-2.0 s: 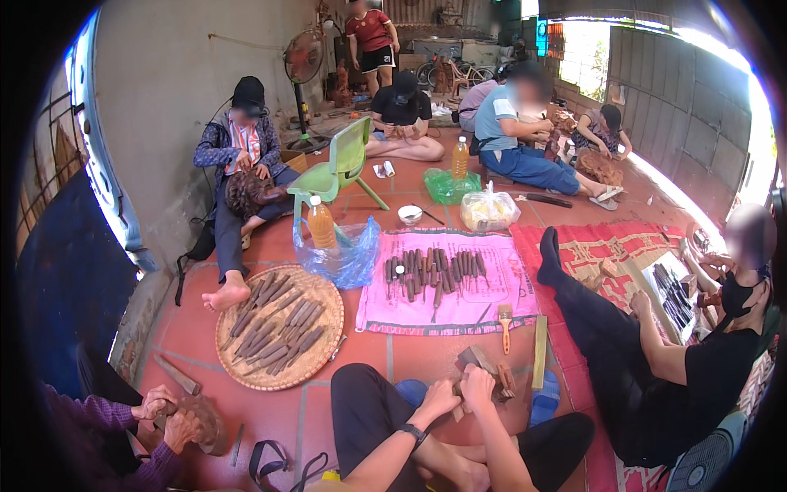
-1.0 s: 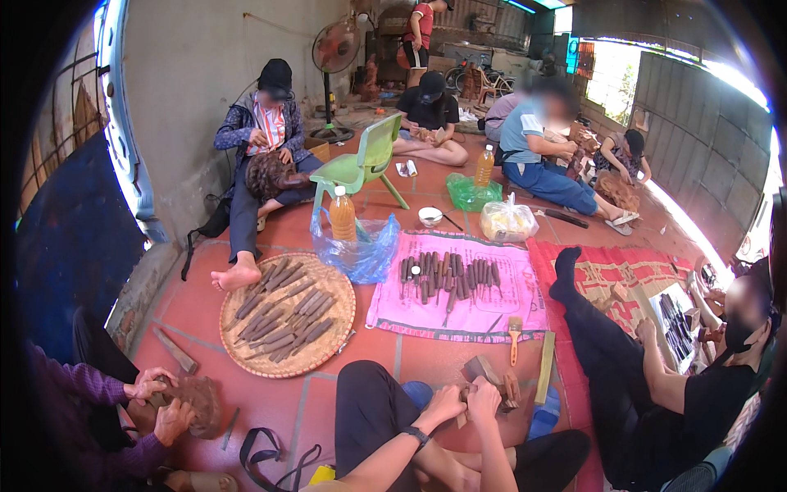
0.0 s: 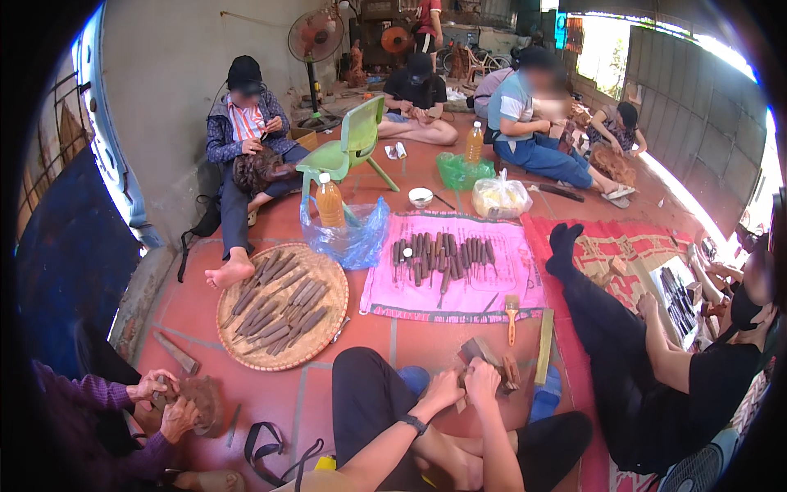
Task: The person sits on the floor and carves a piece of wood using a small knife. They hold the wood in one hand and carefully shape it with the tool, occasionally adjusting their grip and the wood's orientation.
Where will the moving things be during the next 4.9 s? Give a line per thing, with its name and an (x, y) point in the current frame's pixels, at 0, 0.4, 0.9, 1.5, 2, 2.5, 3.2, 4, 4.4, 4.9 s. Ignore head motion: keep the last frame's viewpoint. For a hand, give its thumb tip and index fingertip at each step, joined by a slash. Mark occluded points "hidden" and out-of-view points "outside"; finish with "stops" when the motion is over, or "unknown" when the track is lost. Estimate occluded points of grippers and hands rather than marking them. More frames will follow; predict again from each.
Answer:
right hand: (474, 367)/(474, 368) (468, 368)/(469, 369) (460, 359)/(461, 360) (472, 362)/(471, 365) (475, 370)/(475, 372) (474, 374)/(474, 373) (476, 377)/(476, 375) (477, 379)/(477, 377) (478, 381)/(479, 379) (477, 374)/(478, 373)

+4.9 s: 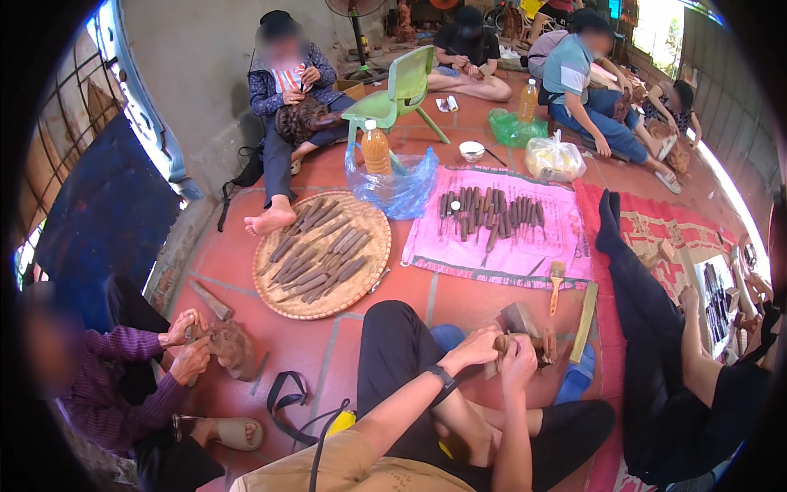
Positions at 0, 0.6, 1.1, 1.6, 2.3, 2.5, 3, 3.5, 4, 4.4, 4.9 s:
small carving knife: hidden hidden hidden hidden hidden hidden hidden (523, 367) (515, 359) (513, 342) (509, 333)
right hand: (513, 341)/(513, 340) (510, 337)/(512, 337) (510, 338)/(511, 338) (509, 339)/(510, 340) (509, 352)/(510, 352) (509, 344)/(510, 344) (507, 348)/(509, 348) (522, 365)/(522, 363) (513, 362)/(514, 362) (515, 346)/(519, 345) (514, 342)/(515, 338)

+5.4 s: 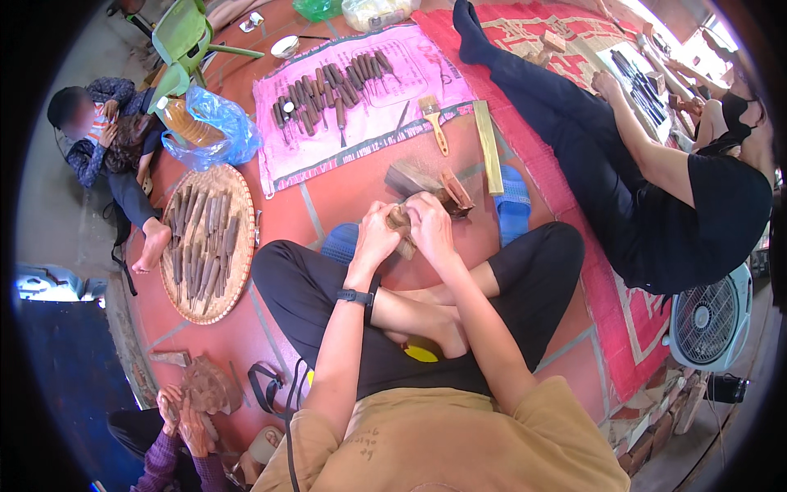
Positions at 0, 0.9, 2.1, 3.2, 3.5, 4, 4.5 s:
small carving knife: (403, 205) (404, 201) (400, 202) (411, 189) stops
right hand: (412, 208)/(411, 205) (411, 205)/(415, 205) (410, 203)/(414, 202) (415, 192)/(420, 193) (415, 198)/(421, 198) stops

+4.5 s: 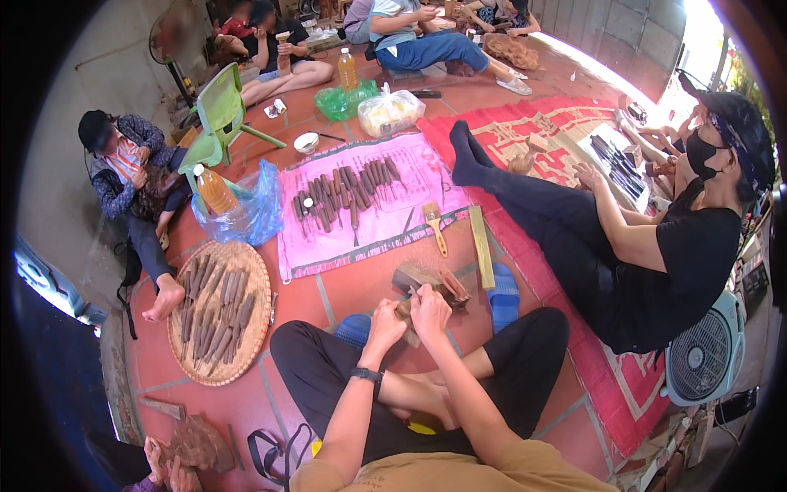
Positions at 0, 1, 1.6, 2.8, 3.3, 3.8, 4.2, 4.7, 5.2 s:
small carving knife: (413, 290) (417, 282) (412, 292) (448, 298) (441, 315) (438, 314) (436, 314) stops
right hand: (415, 294)/(421, 294) (420, 287)/(424, 286) (419, 291)/(423, 293) (433, 298)/(438, 301) (435, 317)/(436, 317) (437, 314)/(439, 313) (436, 315)/(439, 314) (430, 312)/(431, 314) (425, 312)/(430, 313)

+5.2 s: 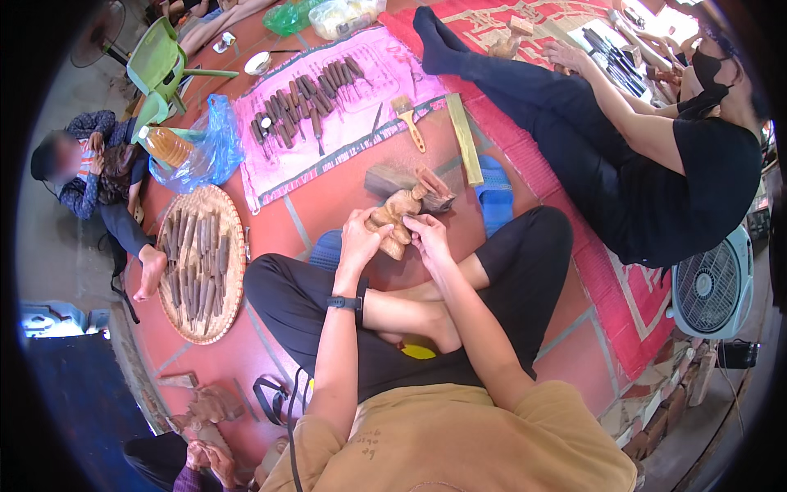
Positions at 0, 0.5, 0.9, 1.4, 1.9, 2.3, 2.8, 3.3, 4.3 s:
small carving knife: (411, 219) (417, 217) (409, 215) (422, 204) (405, 208) (402, 193) (404, 193) hidden hidden
left hand: (388, 228)/(376, 211) (387, 228)/(375, 210) (387, 230)/(375, 211) (389, 228)/(374, 209) (399, 226)/(386, 199) (402, 230)/(388, 197) (400, 225)/(389, 195) (395, 225)/(386, 204) (405, 253)/(384, 213)
right hand: (405, 218)/(411, 219) (408, 217)/(415, 220) (404, 217)/(408, 220) (423, 209)/(424, 215) (410, 210)/(412, 202) (408, 205)/(411, 191) (409, 210)/(409, 192) (403, 213)/(401, 195) (396, 211)/(398, 193)

